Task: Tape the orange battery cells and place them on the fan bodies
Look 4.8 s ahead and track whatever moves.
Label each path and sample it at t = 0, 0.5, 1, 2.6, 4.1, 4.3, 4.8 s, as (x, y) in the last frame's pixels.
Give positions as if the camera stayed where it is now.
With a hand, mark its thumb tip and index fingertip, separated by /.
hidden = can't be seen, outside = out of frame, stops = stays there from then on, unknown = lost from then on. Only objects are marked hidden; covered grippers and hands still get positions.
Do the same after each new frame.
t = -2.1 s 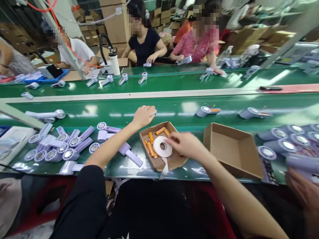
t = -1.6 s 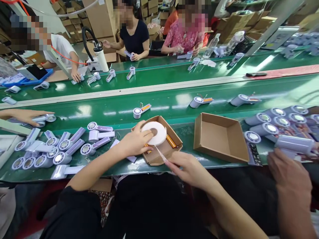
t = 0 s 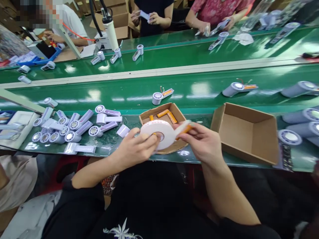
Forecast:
white tape roll: (158, 135) (157, 140) (157, 140) (157, 140) (157, 140) (159, 140) (143, 137)
lavender fan body: (124, 131) (132, 144) (130, 143) (141, 102) (147, 97) (158, 94) (158, 94)
orange battery cell: (184, 129) (215, 124) (208, 143) (177, 114) (160, 98) stops
left hand: (150, 148)/(161, 142) (139, 142)/(141, 131) (126, 145)/(127, 146) (142, 104)/(143, 106) (155, 90)/(154, 88) (162, 136)/(164, 128) (142, 151)/(145, 141)
right hand: (175, 137)/(173, 130) (203, 123)/(217, 113) (200, 147)/(209, 139) (169, 117)/(168, 108) (166, 93)/(164, 96) (191, 130)/(186, 131) (161, 152)/(162, 157)

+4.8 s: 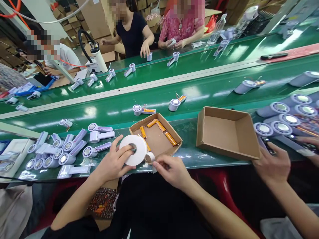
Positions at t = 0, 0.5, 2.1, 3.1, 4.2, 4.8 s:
white tape roll: (133, 150) (103, 151) (150, 143) (150, 143) (121, 140) (135, 154)
lavender fan body: (94, 151) (94, 151) (100, 145) (129, 115) (139, 108) (139, 108)
orange battery cell: hidden (142, 142) (207, 152) (132, 115) (142, 110) (142, 110)
orange battery cell: hidden hidden hidden hidden (146, 145) (156, 143)
left hand: (134, 164)/(135, 154) (104, 161)/(106, 153) (101, 149)/(102, 145) (129, 110)/(130, 110) (120, 151)/(124, 142) (125, 160)/(134, 158)
right hand: (150, 163)/(153, 168) (140, 154)/(143, 150) (196, 151)/(205, 143) (130, 119)/(131, 115) (140, 174)/(145, 174) (150, 149)/(153, 142)

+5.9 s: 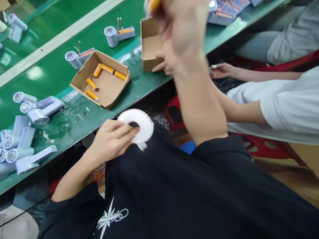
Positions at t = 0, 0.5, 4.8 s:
white tape roll: (136, 125) (89, 74) hidden
orange battery cell: (154, 5) (198, 108) (180, 93)
left hand: (129, 133)/(133, 125) (97, 84)/(86, 77) (169, 118)/(165, 120)
right hand: outside (194, 113)/(193, 94) (181, 92)/(182, 90)

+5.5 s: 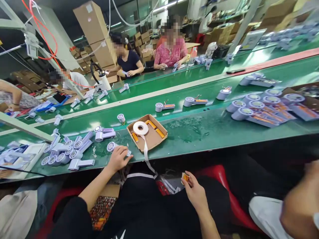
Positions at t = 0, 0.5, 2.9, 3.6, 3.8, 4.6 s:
white tape roll: (141, 128) (141, 128) (141, 128) (141, 128) (142, 128) (117, 135)
lavender fan body: (118, 149) (115, 144) (140, 103) (139, 102) (143, 104) (143, 104)
orange battery cell: (186, 178) (180, 186) (143, 108) (163, 106) (169, 105) (169, 105)
left hand: (129, 154)/(129, 154) (115, 149)/(118, 150) unknown
right hand: (181, 178)/(182, 172) (171, 183)/(171, 177) (142, 108)/(140, 106) (143, 108)/(144, 107) (147, 109)/(148, 111) (140, 128)/(137, 129)

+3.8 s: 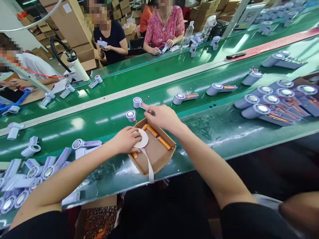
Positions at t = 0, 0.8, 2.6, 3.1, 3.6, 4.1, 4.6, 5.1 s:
white tape roll: (140, 138) (106, 161) (148, 146) stops
lavender fan body: (84, 153) (84, 153) (90, 155) (98, 168) (100, 173) (102, 172) (113, 128) (126, 121)
orange battery cell: hidden (132, 148) hidden hidden (185, 195) (190, 204) (186, 199) (161, 159)
left hand: (140, 145)/(138, 139) (110, 175)/(110, 168) (94, 155)/(93, 152) (96, 172)/(95, 166) (96, 177)/(100, 171) (95, 174)/(100, 173) (107, 132)/(111, 132) (124, 122)/(125, 122)
right hand: (144, 115)/(146, 115) (137, 140)/(133, 140) unknown

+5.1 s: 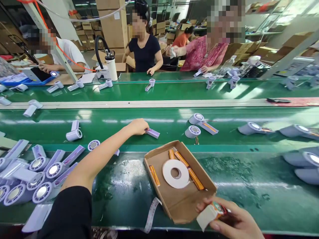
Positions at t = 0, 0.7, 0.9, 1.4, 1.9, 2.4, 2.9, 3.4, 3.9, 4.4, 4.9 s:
white tape roll: (176, 174) (176, 174) (176, 174) (176, 174) (185, 192) (138, 219) (84, 204) (102, 193) (104, 192) (111, 191) (134, 225)
lavender fan body: (149, 131) (148, 132) (151, 133) (196, 172) stops
orange battery cell: (215, 212) (159, 128) (158, 132) (171, 142) (203, 169) stops
orange battery cell: (155, 175) (155, 175) (155, 175) (155, 175) (155, 175) (155, 175) (155, 175) (155, 175) (155, 175) (158, 172) (179, 224)
left hand: (146, 133)/(147, 132) (151, 124)/(152, 124) (153, 124)/(154, 124) (173, 142)/(173, 135) (177, 190)/(183, 182) (132, 222)/(124, 189) (82, 216)/(83, 195) (104, 204)/(98, 184) (104, 198)/(96, 184) (110, 197)/(102, 181) (131, 233)/(128, 205)
right hand: (210, 219)/(203, 201) (157, 131)/(156, 126) (157, 135)/(156, 130) (182, 149)/(177, 143) (223, 225)/(207, 196) outside outside/(143, 231) unknown

